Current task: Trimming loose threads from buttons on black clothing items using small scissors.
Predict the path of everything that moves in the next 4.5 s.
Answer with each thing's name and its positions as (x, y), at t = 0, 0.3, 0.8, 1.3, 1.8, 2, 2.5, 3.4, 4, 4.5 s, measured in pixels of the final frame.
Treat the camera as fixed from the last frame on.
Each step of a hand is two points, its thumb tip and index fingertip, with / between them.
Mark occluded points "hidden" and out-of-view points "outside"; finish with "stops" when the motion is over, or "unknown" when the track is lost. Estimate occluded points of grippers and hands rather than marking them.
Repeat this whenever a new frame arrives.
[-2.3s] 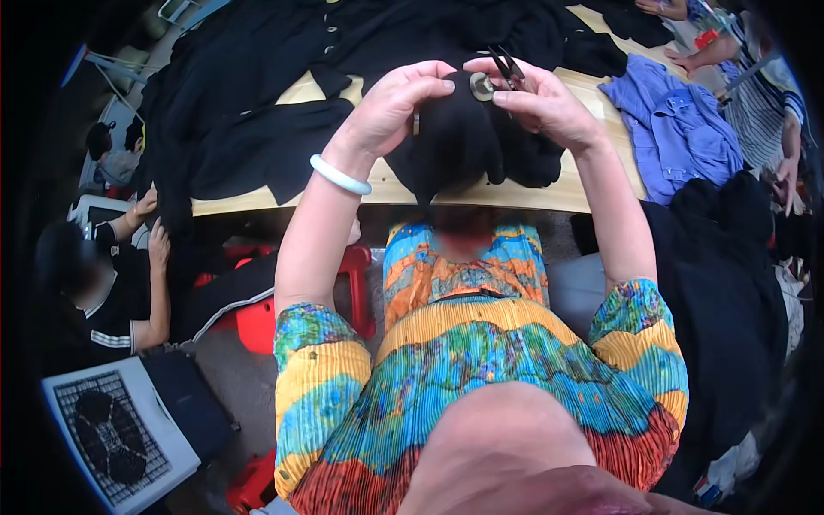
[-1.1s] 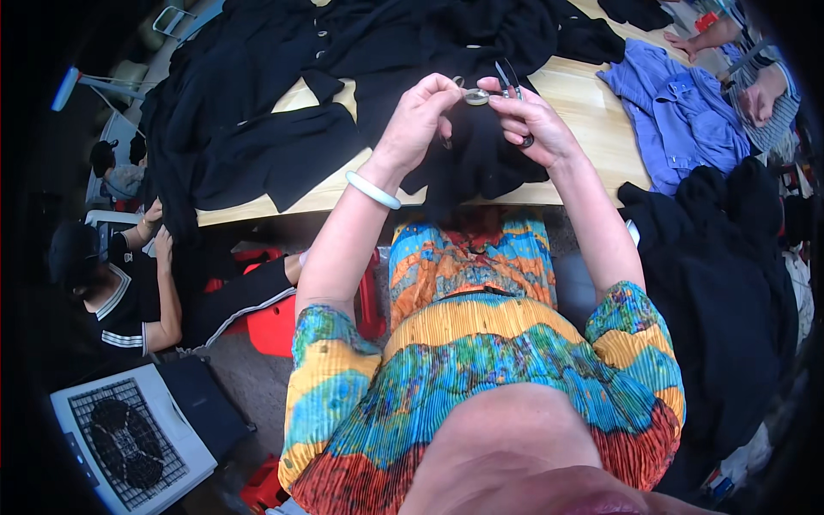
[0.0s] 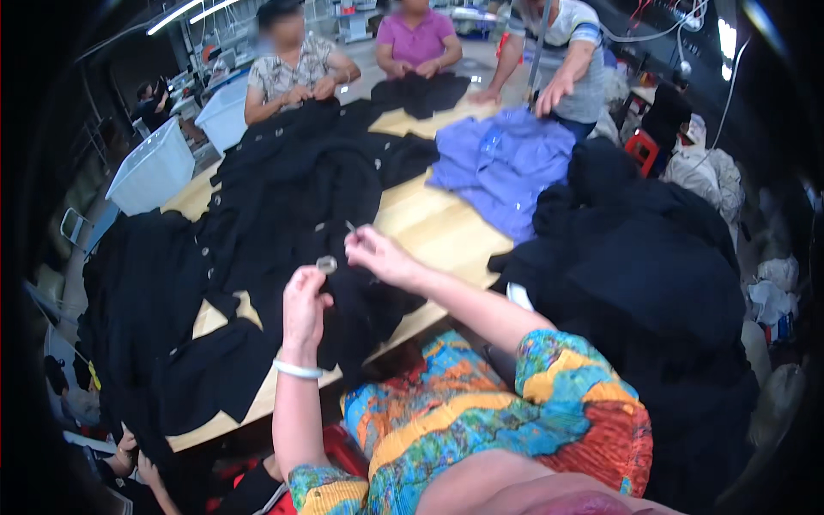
small thread snips: (354, 233) (342, 258) (353, 263) (359, 269) (355, 268) (353, 267) (351, 271) (344, 268) (361, 236) (375, 220)
black buttoned cardigan: (328, 264) (327, 273) (318, 283) (317, 290) (311, 293) (312, 290) (310, 291) (310, 289) (327, 299) (329, 292)
left hand: (321, 271)/(322, 272) (308, 265)/(310, 267) (321, 256)/(328, 256) (335, 261)/(338, 261) (332, 262)/(336, 262) (329, 264)/(333, 264) (328, 264)/(330, 266) (335, 270)/(339, 274) (279, 261)/(284, 256) (317, 286)/(315, 260)
right hand: (348, 247)/(347, 245) (352, 255)/(348, 261) (365, 263)/(358, 277) (364, 269)/(362, 283) unknown

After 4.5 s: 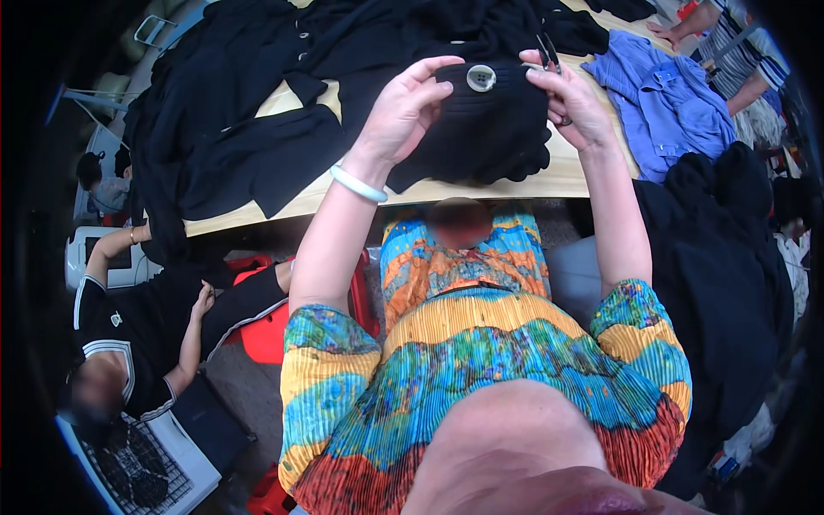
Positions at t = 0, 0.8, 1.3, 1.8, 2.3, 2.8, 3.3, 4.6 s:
small thread snips: (551, 59) (509, 80) (487, 90) (492, 87) (494, 85) (498, 90) (507, 78) (517, 97)
black buttoned cardigan: (457, 103) (453, 104) (449, 103) (452, 109) (427, 97) (426, 100) (446, 102) (446, 109)
left hand: (449, 89)/(459, 62) (431, 90)/(427, 73) (455, 107)/(454, 96) (453, 98)/(451, 100) (471, 108)/(469, 106) (480, 118)/(477, 118) (454, 91)/(460, 99) (474, 129)/(479, 96)
right hand: (535, 75)/(526, 58) (488, 99)/(487, 92) (479, 108)/(472, 98) (483, 106)/(474, 99) (491, 107)/(478, 87) (498, 110)/(482, 84) (491, 99)/(482, 64) (499, 109)/(492, 78)

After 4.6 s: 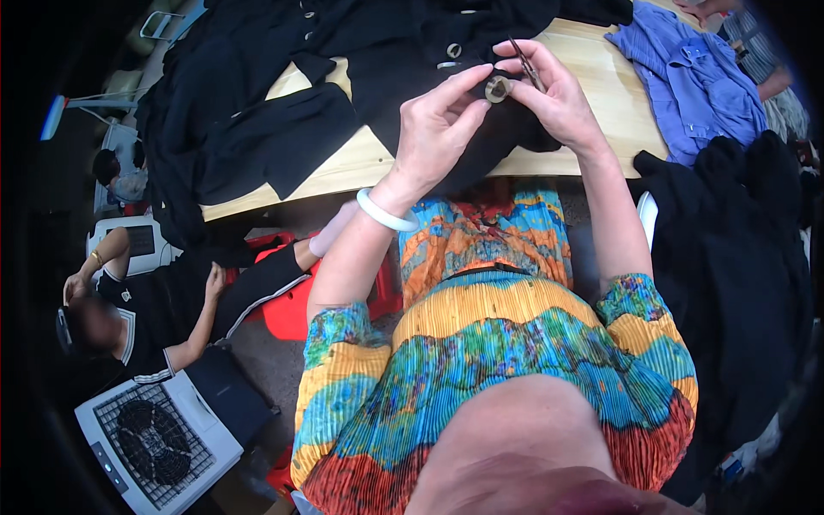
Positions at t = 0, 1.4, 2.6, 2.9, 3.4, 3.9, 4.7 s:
small thread snips: (529, 68) (539, 68) (545, 74) (546, 87) (475, 84) (462, 60) (463, 114)
black buttoned cardigan: (451, 84) (454, 81) (458, 95) (459, 103) (446, 74) (436, 66) (454, 82)
left hand: (483, 104)/(486, 69) (437, 99)/(445, 81) (407, 103)/(443, 83) (408, 107)/(446, 91) (433, 101)/(445, 93) (425, 88)/(428, 84) (464, 145)/(457, 150)
right hand: (509, 82)/(500, 49) (503, 87)/(503, 54) (500, 83)/(504, 58) (500, 104)/(508, 74) (464, 94)/(466, 82) (450, 79)/(448, 69) (455, 136)/(453, 120)

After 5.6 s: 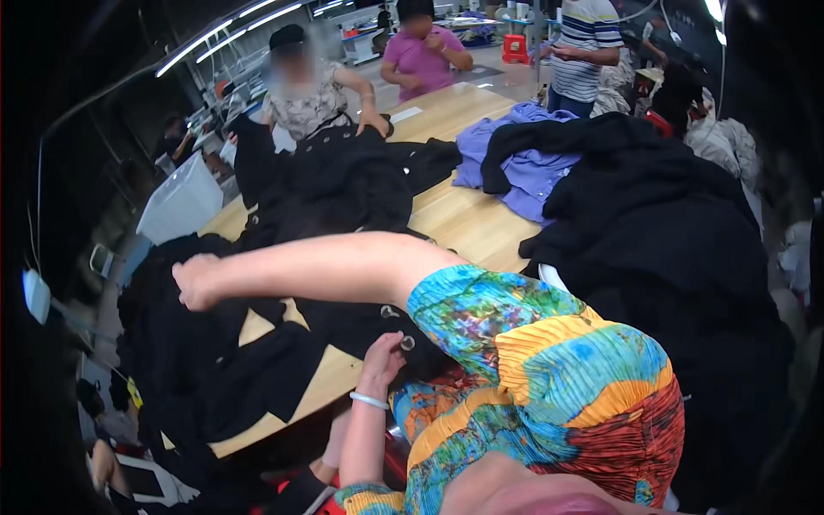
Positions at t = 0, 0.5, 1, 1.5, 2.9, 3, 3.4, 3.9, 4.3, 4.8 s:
small thread snips: (229, 288) (135, 273) (399, 254) (419, 285) (410, 292) (411, 294) (411, 285) (424, 241) (431, 256) (516, 179)
black buttoned cardigan: (367, 315) (361, 282) (365, 280) (378, 276) (373, 280) (373, 279) (372, 279) (380, 289) (382, 287) (418, 268)
left hand: (400, 333)/(399, 335) (321, 308)/(322, 310) (380, 274)/(381, 275) (390, 276)/(392, 277) (389, 288)/(392, 291) (390, 290)/(392, 293) (389, 295)/(391, 297) (331, 353)/(335, 352) (375, 323)/(374, 317) (378, 288)/(377, 287)
right hand: (184, 290)/(186, 265) (141, 285)/(146, 264) (407, 253)/(400, 260) (417, 277)/(412, 287) (405, 285)/(404, 292) (404, 286)/(404, 293) (416, 281)/(409, 288) (418, 250)/(417, 241) (428, 267)/(426, 255) (501, 207)/(499, 195)

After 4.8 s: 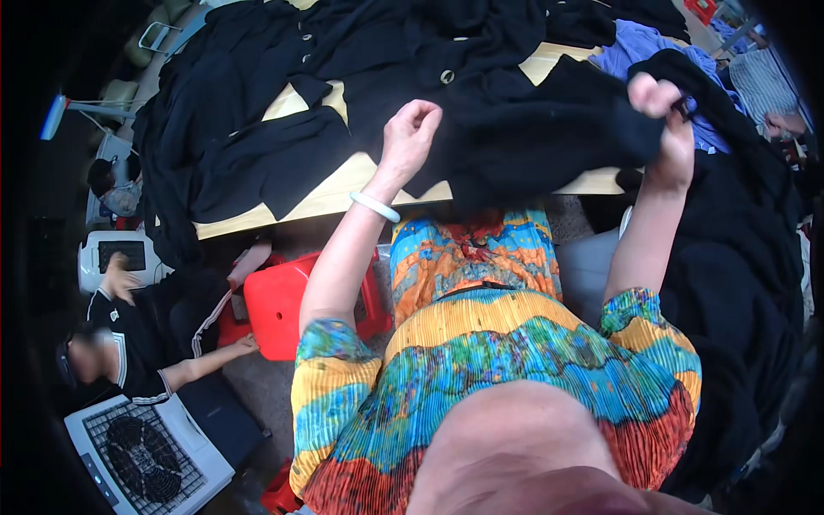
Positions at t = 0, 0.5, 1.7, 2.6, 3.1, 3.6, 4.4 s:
small thread snips: (681, 109) (719, 280) (633, 33) hidden hidden (463, 28) (375, 99)
black buttoned cardigan: (496, 116) (497, 155) (476, 50) (634, 64) (495, 23) stops
left hand: (436, 114)/(436, 112) (486, 88)/(500, 76) unknown
right hand: (643, 121)/(651, 108) (690, 298)/(674, 294) (595, 32)/outside (737, 53)/(719, 26) (599, 24)/(598, 29) (473, 25)/(465, 22) (390, 94)/(371, 86)

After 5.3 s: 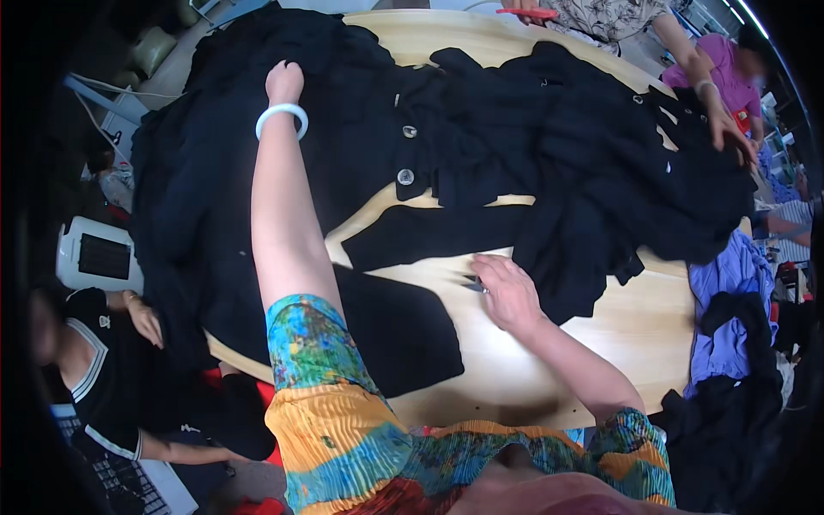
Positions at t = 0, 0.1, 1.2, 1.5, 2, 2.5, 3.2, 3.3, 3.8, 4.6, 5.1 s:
small thread snips: (474, 282) (476, 277) hidden hidden hidden (677, 296) (745, 363) (739, 396) hidden hidden (689, 414)
black buttoned cardigan: (315, 161) (321, 157) outside (591, 488) (530, 401) (524, 322) outside outside (566, 461) (623, 463) (607, 460)
left hand: (302, 57)/(300, 56) (278, 67)/(279, 65) unknown
right hand: (493, 280)/(483, 264) (492, 277)/(482, 263) (521, 393)/(529, 364) (586, 322)/(556, 323) (661, 318)/(634, 308) (669, 302)/(663, 286) (720, 370)/(724, 339) (708, 401)/(719, 379) (491, 392)/(475, 374) (738, 345)/(750, 325) (662, 428)/(674, 396)

